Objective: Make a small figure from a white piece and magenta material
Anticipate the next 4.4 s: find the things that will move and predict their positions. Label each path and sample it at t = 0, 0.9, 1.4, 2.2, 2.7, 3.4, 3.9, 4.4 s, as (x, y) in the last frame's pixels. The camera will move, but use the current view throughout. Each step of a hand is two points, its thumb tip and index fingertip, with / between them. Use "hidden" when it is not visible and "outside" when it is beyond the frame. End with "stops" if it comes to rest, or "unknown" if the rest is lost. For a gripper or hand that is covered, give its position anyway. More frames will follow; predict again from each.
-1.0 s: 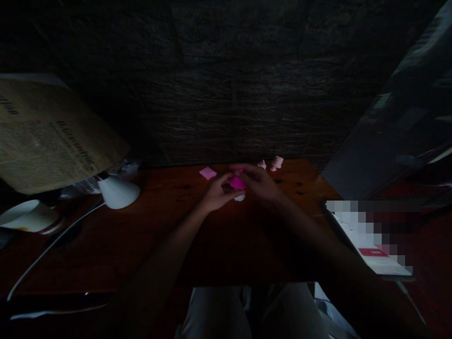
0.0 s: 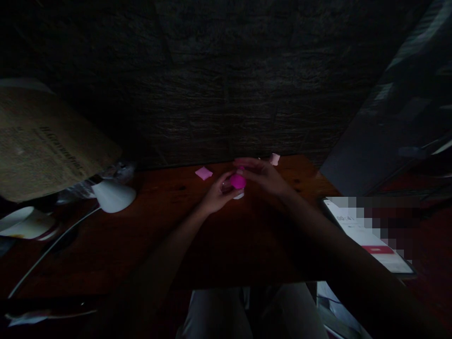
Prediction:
right hand: (238, 172)/(234, 164) (236, 176)/(229, 173) (236, 177)/(228, 176) (241, 171)/(237, 173) (240, 180)/(233, 172) (240, 176)/(233, 179) (239, 171)/(232, 170) (235, 175)/(234, 164)

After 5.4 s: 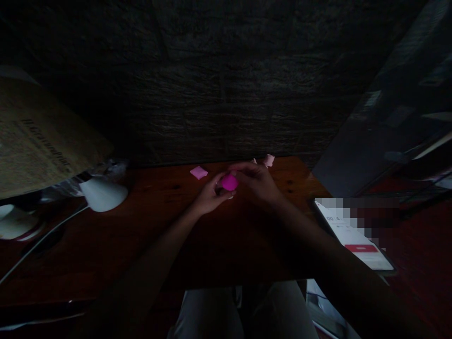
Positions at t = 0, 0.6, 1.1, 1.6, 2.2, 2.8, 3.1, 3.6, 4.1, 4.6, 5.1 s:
magenta clay cone: (229, 182) (227, 184) (230, 182) (234, 179) (232, 183) (225, 187) (226, 187) (226, 189) (229, 191) (232, 185) (234, 188)
left hand: (235, 193)/(231, 175) (234, 194)/(231, 176) (233, 193)/(232, 176) (234, 193)/(233, 177) (231, 199)/(232, 181) (230, 204)/(231, 190) (231, 204)/(231, 190) (239, 202)/(235, 191) (242, 205)/(239, 195) (238, 200)/(237, 184) (236, 204)/(239, 194)
right hand: (231, 175)/(228, 170) (229, 174)/(224, 168) (234, 170)/(231, 165) (237, 167)/(232, 166) (234, 168)/(228, 176) (237, 163)/(239, 174) (234, 168)/(234, 173) (224, 176)/(222, 182) (225, 179)/(220, 180) (236, 174)/(228, 172) (237, 175)/(231, 172)

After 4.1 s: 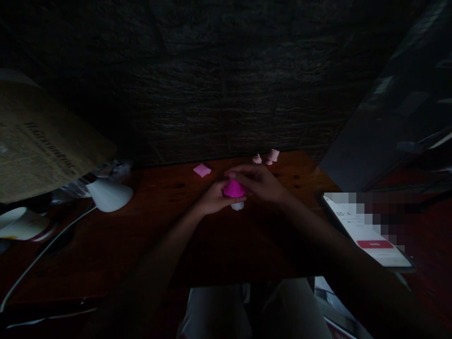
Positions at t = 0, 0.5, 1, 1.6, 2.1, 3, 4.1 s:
left hand: (247, 202)/(244, 192) (243, 197)/(242, 180) (241, 201)/(244, 190) (247, 202)/(243, 182) (246, 203)/(241, 187) (244, 194)/(242, 182) (242, 195)/(238, 183)
right hand: (229, 176)/(224, 177) (240, 171)/(232, 168) (241, 171)/(235, 168) (241, 166)/(232, 175) (238, 176)/(233, 177) (237, 172)/(234, 171) (236, 169)/(235, 172)

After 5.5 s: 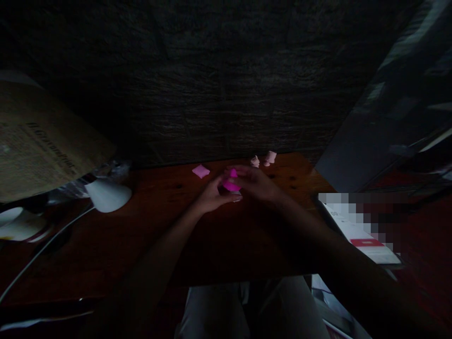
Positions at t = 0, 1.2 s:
left hand: (240, 196)/(236, 179) (236, 184)/(236, 177)
right hand: (228, 182)/(224, 173) (236, 171)/(223, 175)

